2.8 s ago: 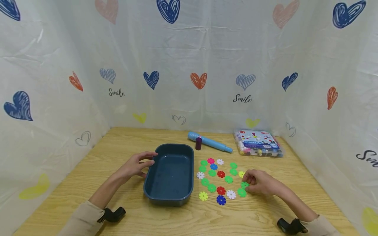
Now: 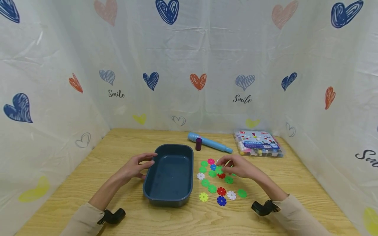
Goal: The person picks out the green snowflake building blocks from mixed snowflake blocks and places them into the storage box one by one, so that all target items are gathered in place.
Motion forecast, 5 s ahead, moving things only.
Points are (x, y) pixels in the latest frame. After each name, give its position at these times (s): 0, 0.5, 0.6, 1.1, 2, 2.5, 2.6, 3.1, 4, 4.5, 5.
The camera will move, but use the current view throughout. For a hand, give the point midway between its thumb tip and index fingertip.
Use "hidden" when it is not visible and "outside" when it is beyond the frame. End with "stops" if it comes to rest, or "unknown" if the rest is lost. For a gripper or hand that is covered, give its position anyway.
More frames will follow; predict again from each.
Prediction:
green snowflake block: (220, 170) (211, 164) (209, 163) (196, 159) (179, 152) (174, 151) (171, 151) (166, 152) (167, 158) stops
right hand: (219, 170) (210, 163) (208, 162) (194, 157) (177, 151) (172, 149) (170, 148) (164, 151) (164, 158) (167, 153) (177, 141)

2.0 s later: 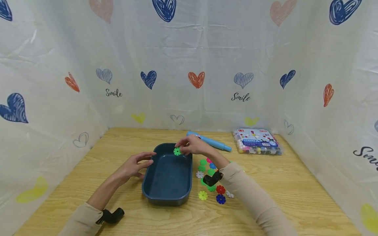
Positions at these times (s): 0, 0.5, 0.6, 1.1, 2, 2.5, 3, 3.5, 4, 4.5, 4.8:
green snowflake block: (177, 151) (172, 150) (170, 150) (164, 151) (165, 157) stops
right hand: (176, 150) (171, 148) (169, 147) (163, 150) (163, 157) (166, 152) (175, 140) (199, 146) (223, 160) (237, 176) (239, 184)

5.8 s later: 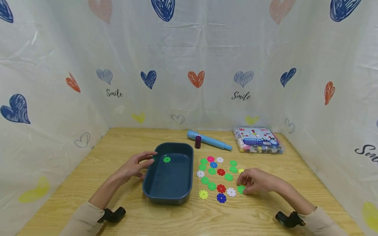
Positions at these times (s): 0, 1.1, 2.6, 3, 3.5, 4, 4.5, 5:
green snowflake block: (242, 189) (241, 188) (235, 173) (227, 168) (214, 160) (199, 154) (188, 152) (178, 151)
right hand: (240, 192) (240, 190) (234, 172) (226, 166) (212, 158) (197, 152) (186, 149) (175, 149)

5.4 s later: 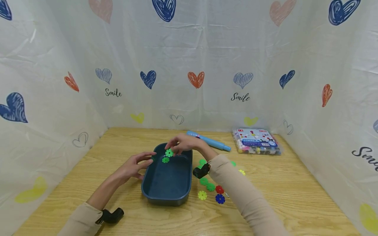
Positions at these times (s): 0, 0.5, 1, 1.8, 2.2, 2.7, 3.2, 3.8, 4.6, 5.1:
green snowflake block: (169, 153) (163, 158) (162, 161) (165, 164) stops
right hand: (166, 151) (160, 156) (159, 159) (163, 163) (162, 162) (171, 146) (196, 157) (226, 171) (227, 179) (227, 180)

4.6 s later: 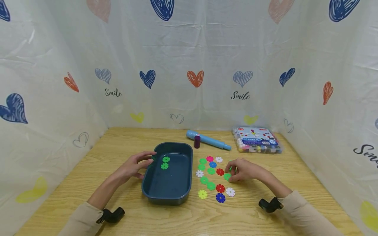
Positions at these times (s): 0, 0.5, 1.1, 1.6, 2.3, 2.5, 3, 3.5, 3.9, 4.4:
green snowflake block: (227, 176) (228, 176) (228, 177) (228, 176) (222, 166) (219, 164) (209, 158) (197, 155) (186, 155) (171, 158)
right hand: (227, 179) (227, 179) (228, 178) (228, 174) (221, 164) (217, 162) (206, 157) (193, 153) (182, 153) (167, 156)

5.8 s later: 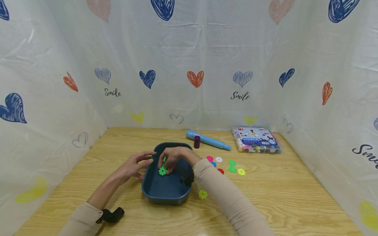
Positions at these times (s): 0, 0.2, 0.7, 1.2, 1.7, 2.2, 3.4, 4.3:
right hand: (159, 169) (159, 169) (165, 160) (189, 153) (220, 160) (230, 167) stops

